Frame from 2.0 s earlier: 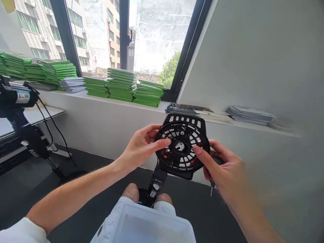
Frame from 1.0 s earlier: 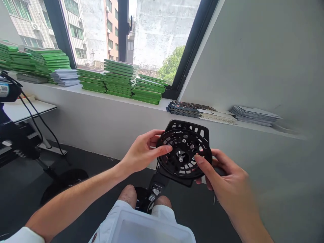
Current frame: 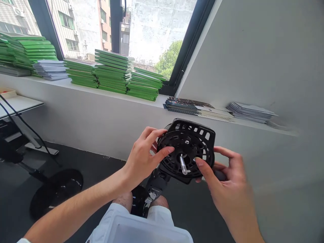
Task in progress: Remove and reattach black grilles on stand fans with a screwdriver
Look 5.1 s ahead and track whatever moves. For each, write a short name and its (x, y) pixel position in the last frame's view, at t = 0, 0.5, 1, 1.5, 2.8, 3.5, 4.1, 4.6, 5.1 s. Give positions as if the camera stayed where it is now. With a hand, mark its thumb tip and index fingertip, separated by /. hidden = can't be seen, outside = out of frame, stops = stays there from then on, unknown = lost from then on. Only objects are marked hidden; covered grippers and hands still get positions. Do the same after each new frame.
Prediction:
red-handled screwdriver: (220, 175) (216, 175) (217, 172) hidden (208, 171) (207, 169) (207, 167) (207, 169) (208, 170)
left hand: (173, 145)/(168, 132) (170, 146)/(165, 132) (169, 143)/(169, 126) (168, 142)/(169, 126) (172, 145)/(168, 129) (174, 143)/(176, 143) (173, 142)/(175, 143) (173, 143)/(174, 144) (175, 143)/(177, 144)
right hand: (197, 153)/(205, 151) (195, 153)/(204, 149) (196, 152)/(202, 145) (201, 157)/(200, 144) (192, 155)/(198, 141) (191, 154)/(198, 141) (189, 152)/(199, 141) (191, 150)/(197, 140) (191, 153)/(198, 142)

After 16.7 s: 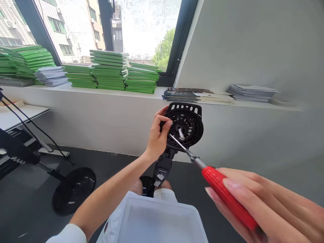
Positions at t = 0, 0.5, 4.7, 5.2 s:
round black fan grille: (183, 128) (184, 129) (177, 126) (177, 126)
small silver screw: hidden hidden (171, 129) (159, 134)
left hand: (170, 120)/(170, 123) (170, 120)/(169, 124) (171, 128)/(170, 128) (159, 130)/(161, 135)

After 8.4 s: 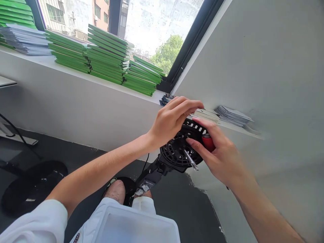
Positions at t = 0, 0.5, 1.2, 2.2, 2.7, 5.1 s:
red-handled screwdriver: (209, 143) (211, 141) (208, 143) (210, 144) (205, 142) (307, 169)
left hand: (191, 106)/(201, 110) (186, 135)/(185, 137) (185, 134)/(181, 136) (188, 136)/(188, 131) outside/(150, 237) (187, 137)/(188, 136)

